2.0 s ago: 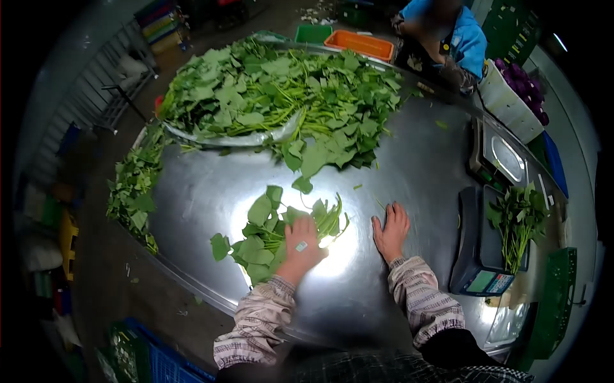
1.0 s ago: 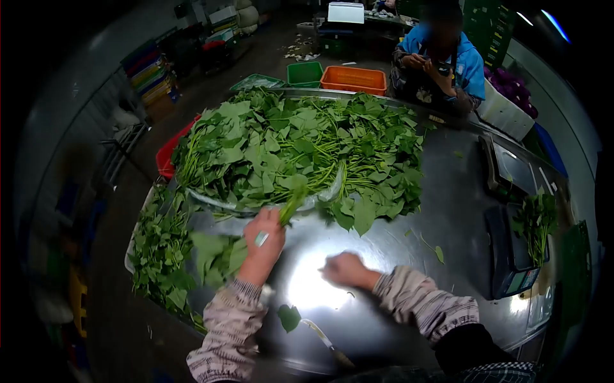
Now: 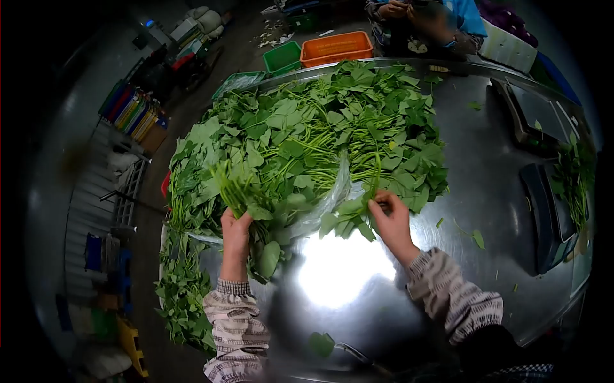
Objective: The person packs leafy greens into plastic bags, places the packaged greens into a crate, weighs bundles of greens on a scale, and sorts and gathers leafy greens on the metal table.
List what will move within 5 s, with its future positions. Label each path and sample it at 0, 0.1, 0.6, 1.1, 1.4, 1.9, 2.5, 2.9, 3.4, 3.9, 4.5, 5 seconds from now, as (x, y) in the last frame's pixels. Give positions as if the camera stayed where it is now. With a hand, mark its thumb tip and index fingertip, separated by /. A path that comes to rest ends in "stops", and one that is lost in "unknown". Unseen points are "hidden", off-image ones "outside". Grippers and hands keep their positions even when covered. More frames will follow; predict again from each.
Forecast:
bunch of leafy greens: (251, 213) (250, 223) (258, 304) (288, 310) (284, 308) (278, 317) (276, 316) (280, 326) (280, 312) (281, 328) (273, 332) (271, 339)
handful of long-stemmed greens: hidden hidden hidden hidden (377, 186) (378, 181) (269, 206) (312, 233) (314, 224) (299, 259) (297, 253) (309, 243)
leafy sprig: (353, 215) (343, 234) hidden hidden hidden hidden hidden hidden hidden hidden hidden hidden
left hand: (253, 209)/(256, 200) (247, 216)/(252, 204) (241, 292)/(230, 279) (334, 322)/(337, 305) (326, 315)/(328, 303) (324, 321)/(321, 314) (323, 319)/(321, 313) (324, 330)/(326, 324) (328, 317)/(328, 313) (323, 333)/(323, 321) (310, 343)/(313, 333) (313, 347)/(316, 337)
right hand: (366, 202)/(368, 201) (357, 218)/(360, 216) (297, 259)/(294, 254) (349, 280)/(344, 277) (346, 308)/(341, 302) (350, 202)/(353, 194) (312, 205)/(322, 204) (360, 259)/(358, 262) (342, 276)/(353, 266) (346, 322)/(339, 316) (331, 307)/(328, 293) (322, 326)/(324, 320)

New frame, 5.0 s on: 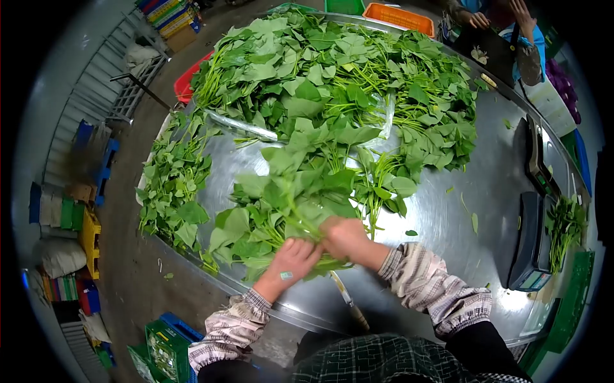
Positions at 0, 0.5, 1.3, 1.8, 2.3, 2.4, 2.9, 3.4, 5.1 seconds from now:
bunch of leafy greens: (266, 239) (259, 245) (237, 286) (262, 264) (260, 261) (252, 260) (258, 260) (257, 262) (307, 263)
curved knife with wooden handle: (347, 299) (347, 299) (347, 299) (347, 299) (347, 299) (347, 298) (347, 295) (345, 275) (462, 295)
left hand: (308, 260)/(317, 248) (296, 271)/(305, 258) (280, 306)/(285, 297) (296, 291)/(304, 277) (299, 291)/(307, 275) (304, 285)/(309, 275) (307, 270)/(299, 258) (306, 265)/(301, 259) (275, 235)/(274, 228)
right hand: (325, 239)/(329, 234) (337, 221)/(339, 215) (303, 229)/(309, 229) (309, 277)/(308, 269) (316, 229)/(318, 223) (263, 281)/(256, 269) (351, 325)/(365, 314) (341, 291)/(348, 279) (459, 325)/(475, 317)

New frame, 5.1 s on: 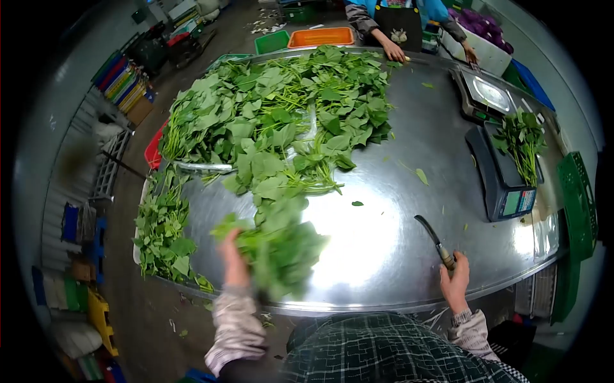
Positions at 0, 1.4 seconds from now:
bunch of leafy greens: (272, 247) (267, 270)
left hand: (238, 229)/(238, 226) (293, 245)/(283, 238)
right hand: (445, 267)/(456, 253) (353, 257)/(351, 242)

